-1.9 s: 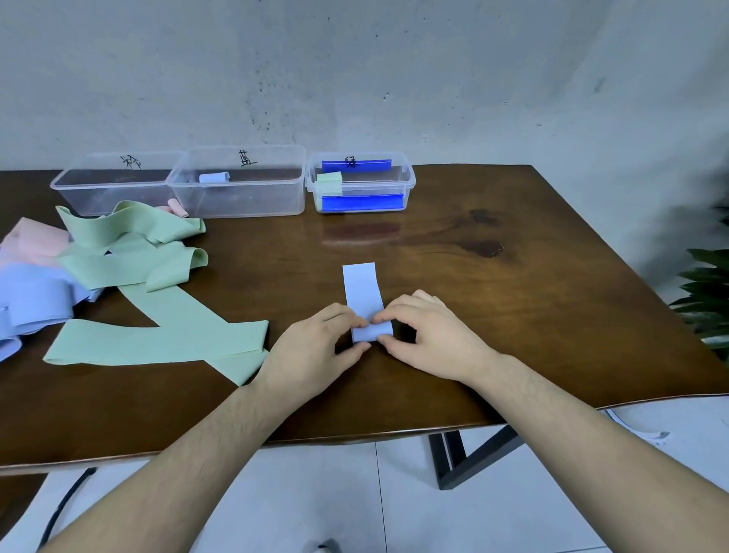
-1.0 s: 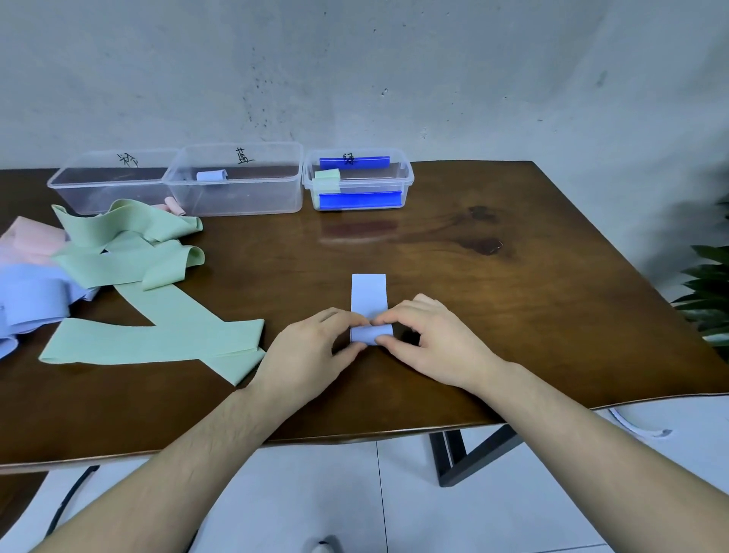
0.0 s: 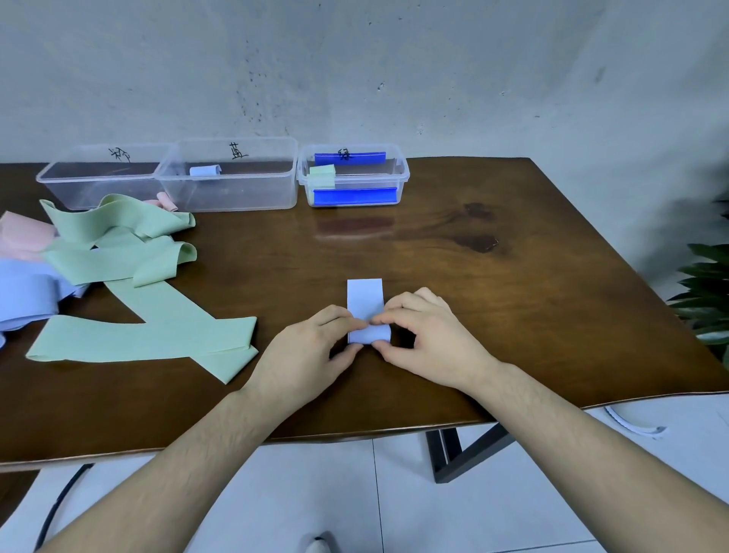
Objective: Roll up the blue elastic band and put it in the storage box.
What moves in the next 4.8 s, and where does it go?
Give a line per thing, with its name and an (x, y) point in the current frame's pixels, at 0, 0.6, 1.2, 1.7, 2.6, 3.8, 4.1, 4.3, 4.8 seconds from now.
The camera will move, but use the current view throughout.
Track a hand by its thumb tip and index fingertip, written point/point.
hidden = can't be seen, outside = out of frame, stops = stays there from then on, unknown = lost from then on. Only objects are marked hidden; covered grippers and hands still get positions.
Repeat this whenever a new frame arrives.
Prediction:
light blue elastic band: (367, 314) (366, 308) (366, 306) (366, 303) (379, 340) (378, 324) (378, 312) (377, 308) (359, 259)
left hand: (360, 345)/(364, 326) (357, 328)/(363, 313) (353, 316)/(359, 306) (356, 318)/(362, 301) (366, 342)/(368, 328) (368, 327)/(374, 305) (370, 321)/(371, 288) (368, 312)/(373, 287) (344, 255)/(351, 240)
right hand: (374, 341)/(368, 320) (374, 329)/(368, 309) (377, 326)/(369, 304) (377, 319)/(368, 297) (389, 354)/(382, 333) (386, 329)/(377, 312) (383, 323)/(376, 296) (384, 313)/(377, 289) (357, 263)/(362, 247)

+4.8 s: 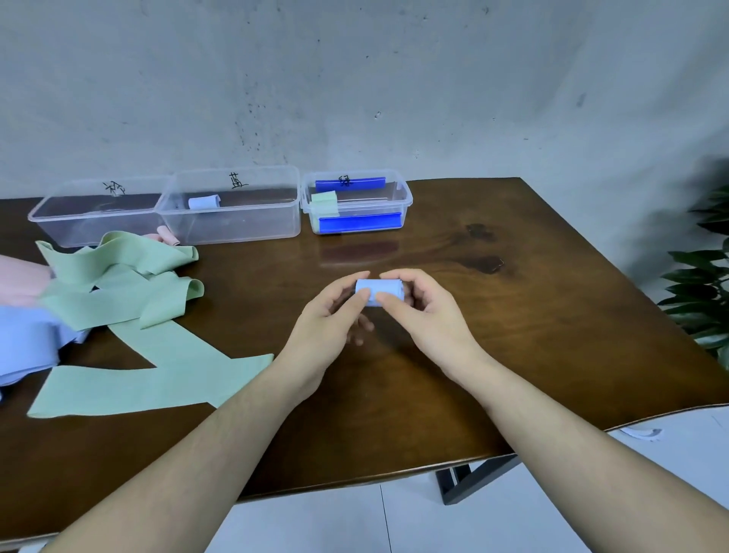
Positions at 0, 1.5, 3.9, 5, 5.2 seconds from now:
light blue elastic band: (379, 291) (228, 202) (199, 212) stops
light blue elastic band with white print: (26, 342) (26, 342) (26, 342) (26, 342) (49, 335)
left hand: (364, 287)/(369, 272) (213, 199)/(218, 198) (183, 186)/(179, 189) (107, 277)/(111, 270) (60, 341)/(32, 318)
right hand: (377, 295)/(381, 278) (241, 210)/(237, 185) (203, 216)/(211, 199) (116, 282)/(120, 279) (74, 313)/(72, 307)

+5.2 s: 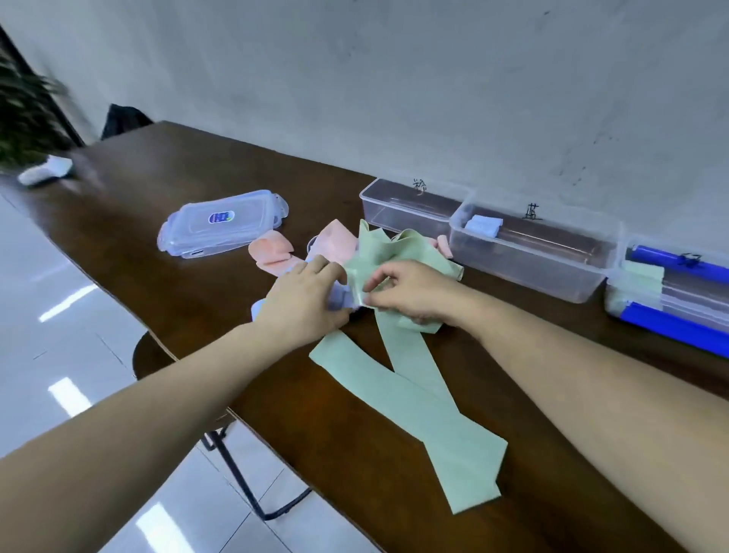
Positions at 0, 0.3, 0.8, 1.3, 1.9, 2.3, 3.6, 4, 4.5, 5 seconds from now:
light blue elastic band with white print: (339, 296) (316, 291) (322, 268) (438, 244) outside outside (716, 517) outside outside outside
left hand: (346, 311)/(339, 283) (310, 315)/(311, 279) (315, 256)/(322, 250) (405, 251)/(411, 264) (645, 369)/(668, 393) outside (727, 403)/outside (712, 454)/outside outside outside
right hand: (366, 296)/(366, 290) (342, 289)/(332, 268) (332, 260)/(339, 258) (463, 236)/(458, 225) outside outside outside outside outside outside

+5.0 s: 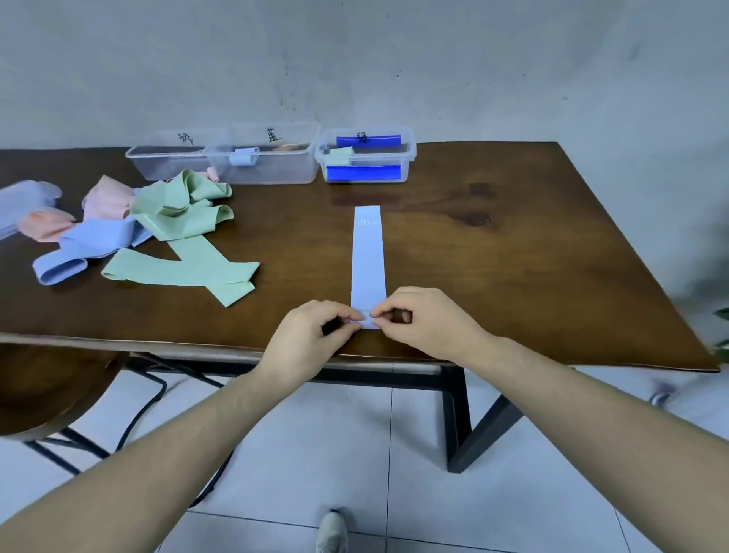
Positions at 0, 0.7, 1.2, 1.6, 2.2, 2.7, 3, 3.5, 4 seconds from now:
left hand: (356, 326)/(361, 318) (357, 329)/(362, 321) (357, 309)/(365, 309) (358, 317)/(361, 314) (358, 319)/(361, 310) (356, 318)/(362, 313) (354, 310)/(361, 307) (354, 305)/(361, 305) (353, 318)/(359, 308)
right hand: (379, 322)/(373, 319) (373, 326)/(373, 323) (377, 313)/(371, 315) (377, 321)/(374, 315) (376, 316)/(371, 304) (374, 317)/(369, 308) (375, 311)/(371, 308) (376, 312)/(372, 297) (373, 313)/(368, 306)

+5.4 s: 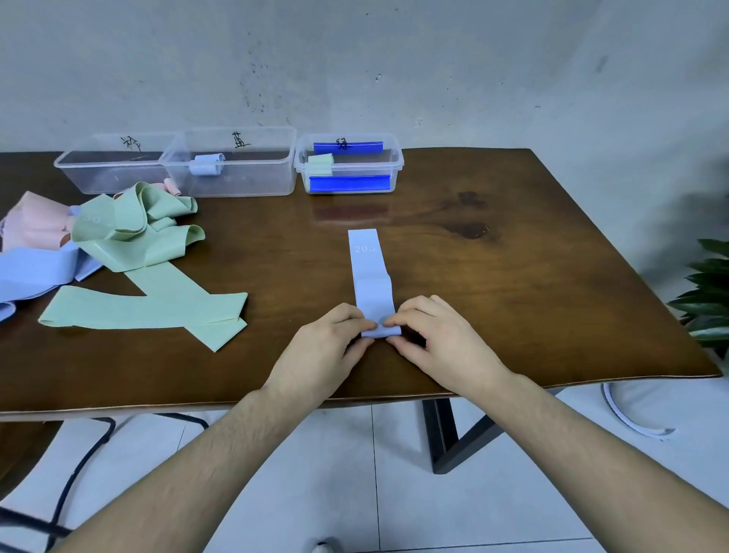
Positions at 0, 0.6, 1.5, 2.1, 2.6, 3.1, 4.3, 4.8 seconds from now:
light blue elastic band with white print: (371, 285) (375, 299) (373, 297) (372, 292) (372, 297) (377, 309) (375, 302) (373, 299)
left hand: (370, 338)/(375, 324) (371, 351)/(372, 342) (369, 342)/(373, 325) (365, 335)/(368, 319) (364, 339)/(367, 326) (369, 357)/(374, 341) (367, 328)/(375, 315) (367, 322)/(372, 308)
right hand: (392, 336)/(385, 322) (394, 349)/(387, 336) (388, 341)/(383, 329) (386, 328)/(378, 314) (390, 336)/(381, 321) (395, 351)/(387, 335) (389, 332)/(380, 319) (387, 323)/(379, 311)

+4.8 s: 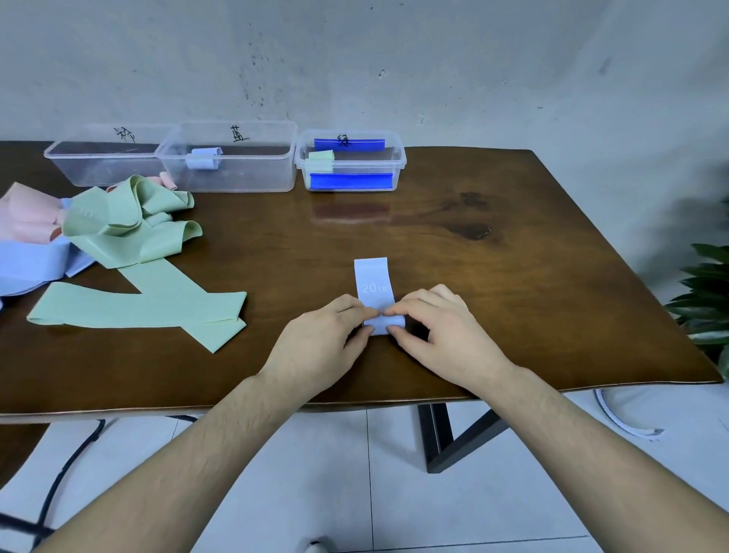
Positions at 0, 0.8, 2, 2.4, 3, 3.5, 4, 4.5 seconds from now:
light blue elastic band with white print: (377, 300) (379, 303) (385, 316) (385, 314) (389, 340) (389, 334) (389, 329) (386, 323)
left hand: (371, 324)/(375, 309) (375, 331)/(380, 311) (375, 335)/(378, 317) (377, 334)/(379, 316) (384, 357)/(387, 342) (376, 343)/(379, 333) (379, 338)/(380, 325) (377, 331)/(381, 312)
right hand: (391, 325)/(382, 313) (390, 329)/(383, 308) (397, 340)/(386, 315) (396, 336)/(383, 309) (401, 359)/(389, 340) (398, 345)/(392, 325) (394, 337)/(386, 317) (394, 326)/(384, 311)

